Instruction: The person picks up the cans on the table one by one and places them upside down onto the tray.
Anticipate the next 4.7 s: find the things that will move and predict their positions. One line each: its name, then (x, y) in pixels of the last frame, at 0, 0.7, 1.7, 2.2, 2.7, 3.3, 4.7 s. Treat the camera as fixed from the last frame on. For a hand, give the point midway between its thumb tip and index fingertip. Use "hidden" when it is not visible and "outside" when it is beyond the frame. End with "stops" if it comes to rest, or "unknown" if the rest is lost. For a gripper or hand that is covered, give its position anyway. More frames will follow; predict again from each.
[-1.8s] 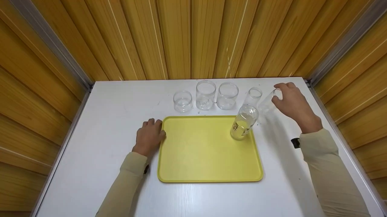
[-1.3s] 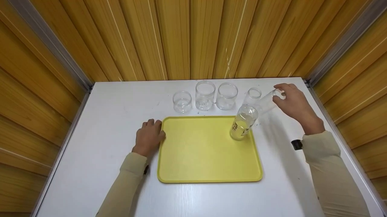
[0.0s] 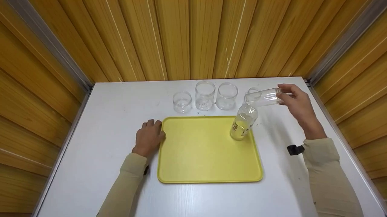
tall narrow clear glass jar: (264, 98) (264, 95) (263, 92) (262, 93) (259, 96) (255, 101) (248, 106)
right hand: (282, 90) (281, 90) (281, 87) (281, 89) (279, 91) (274, 96) (268, 102)

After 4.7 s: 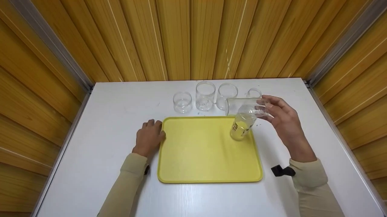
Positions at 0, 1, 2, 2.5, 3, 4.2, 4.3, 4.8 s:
left hand: (164, 129) (164, 125) (179, 112) (187, 110) (197, 108) (221, 110) (222, 110) (225, 111)

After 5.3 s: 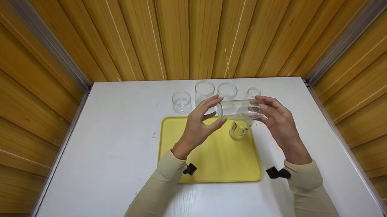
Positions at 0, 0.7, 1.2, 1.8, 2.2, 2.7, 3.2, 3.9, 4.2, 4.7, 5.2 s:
tall narrow clear glass jar: (241, 109) (241, 109) (241, 110) (238, 111) (235, 110) (229, 109) (222, 109) (213, 110) (207, 110) (200, 110) (194, 111)
left hand: (227, 110) (229, 111) (228, 112) (226, 113) (222, 112) (218, 112) (212, 112) (204, 113) (199, 112) (192, 111) (188, 112)
right hand: (262, 104) (262, 103) (261, 104) (260, 104) (263, 104) (267, 104) (268, 105) (268, 109) (267, 111) (266, 115) (265, 119)

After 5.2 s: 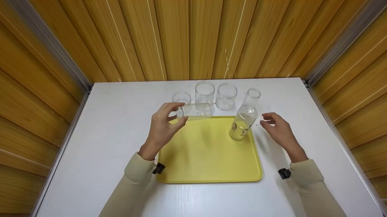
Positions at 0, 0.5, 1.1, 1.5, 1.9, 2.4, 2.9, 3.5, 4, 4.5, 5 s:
tall narrow clear glass jar: (195, 112) (188, 112) (183, 113) (182, 114) (180, 115) (178, 116) (176, 118) (174, 119) (175, 121) stops
left hand: (189, 112) (183, 113) (181, 113) (180, 114) (179, 114) (178, 115) (176, 115) (176, 115) (177, 116) stops
right hand: (265, 119) (265, 124) (264, 127) (261, 130) (259, 134) (257, 136) stops

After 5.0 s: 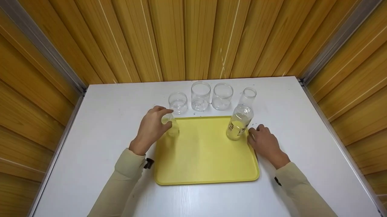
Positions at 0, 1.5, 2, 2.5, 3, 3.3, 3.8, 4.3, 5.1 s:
left hand: (174, 118) (175, 120) (176, 120) (177, 119) (179, 117) (175, 109) (168, 100) (168, 98) (172, 98)

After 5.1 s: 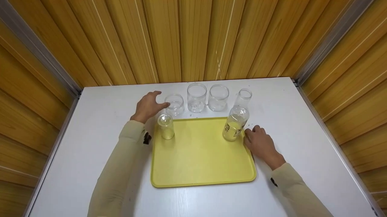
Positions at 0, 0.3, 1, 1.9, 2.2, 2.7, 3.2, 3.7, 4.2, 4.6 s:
left hand: (168, 100) (169, 100) (174, 100) (176, 103) (177, 102) (175, 104) (180, 104) (179, 104) (177, 104) (175, 103)

